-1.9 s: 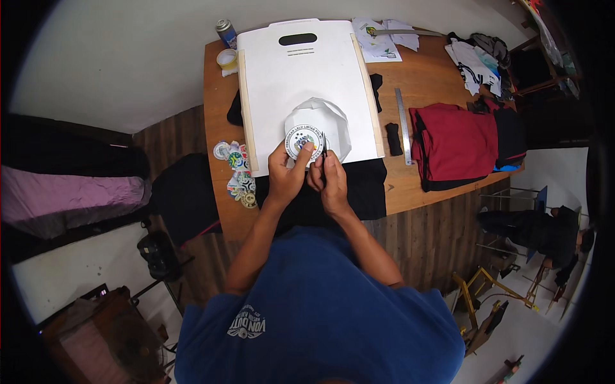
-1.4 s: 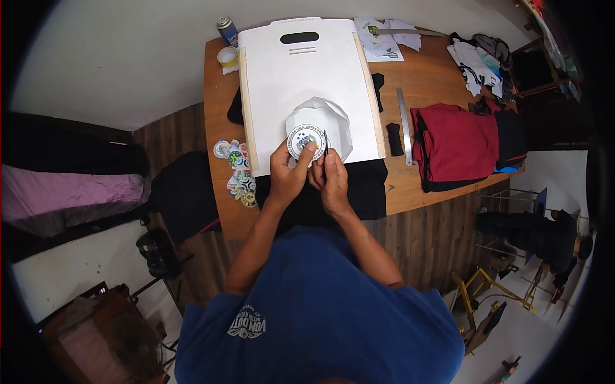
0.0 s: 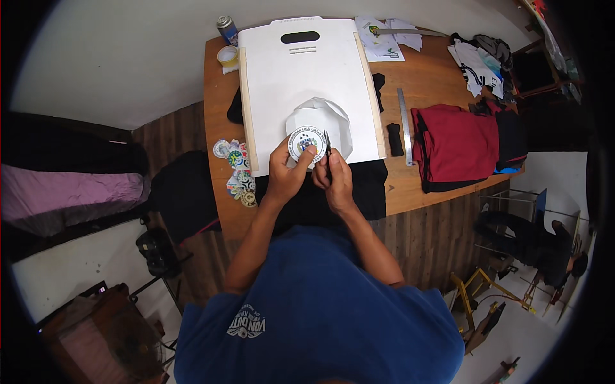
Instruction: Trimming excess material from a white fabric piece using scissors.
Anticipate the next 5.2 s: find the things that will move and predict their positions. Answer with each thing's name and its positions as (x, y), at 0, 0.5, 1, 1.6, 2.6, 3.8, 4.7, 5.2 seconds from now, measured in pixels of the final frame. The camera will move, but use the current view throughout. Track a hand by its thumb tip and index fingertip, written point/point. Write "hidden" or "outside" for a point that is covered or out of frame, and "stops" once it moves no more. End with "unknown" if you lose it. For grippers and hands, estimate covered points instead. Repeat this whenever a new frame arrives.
right hand: (333, 149)/(319, 162) (332, 150)/(318, 162) (333, 149)/(319, 162) (332, 150)/(319, 162) (331, 153)/(316, 165) (343, 142)/(331, 157) (342, 142)/(327, 156) (339, 141)/(325, 153)

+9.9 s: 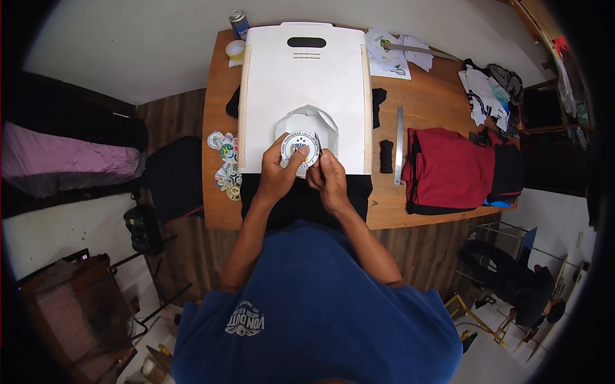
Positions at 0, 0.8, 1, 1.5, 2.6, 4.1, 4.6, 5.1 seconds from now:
round white embroidered patch: (300, 149) (298, 140) (298, 140) (296, 150) (289, 144) (284, 139) (283, 141) (289, 143)
small blue-handled thread snips: (320, 152) (337, 143) (332, 156) (334, 160) (330, 156) (325, 150) (324, 148) (318, 150)
left hand: (300, 148)/(303, 141) (297, 136)/(302, 136) (299, 137)/(303, 137) (299, 142)/(300, 141) (287, 131)/(290, 130) (282, 127)/(286, 128) (282, 128)/(286, 129) (286, 133)/(291, 132)
right hand: (324, 150)/(311, 163) (330, 144)/(319, 138) (308, 148)/(310, 143) (308, 152)/(310, 152) (306, 146)/(306, 147) (312, 144)/(309, 141) (316, 148)/(322, 149) (298, 150)/(301, 151)

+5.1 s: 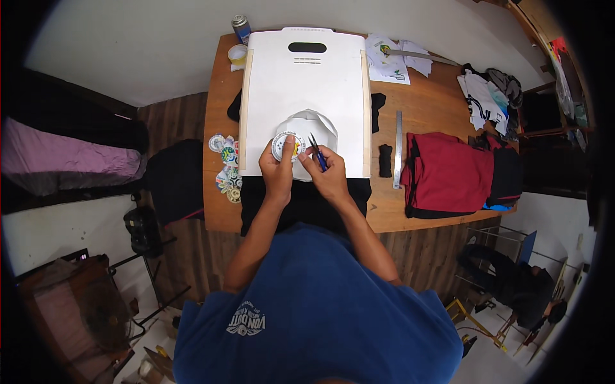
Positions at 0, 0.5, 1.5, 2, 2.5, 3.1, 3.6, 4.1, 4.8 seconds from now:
small blue-handled thread snips: (318, 154) (332, 153) (315, 153) stops
left hand: (287, 136)/(291, 136) (298, 144)/(301, 142) stops
right hand: (298, 153)/(301, 155) (315, 152)/(313, 151) (320, 153)/(305, 163) stops

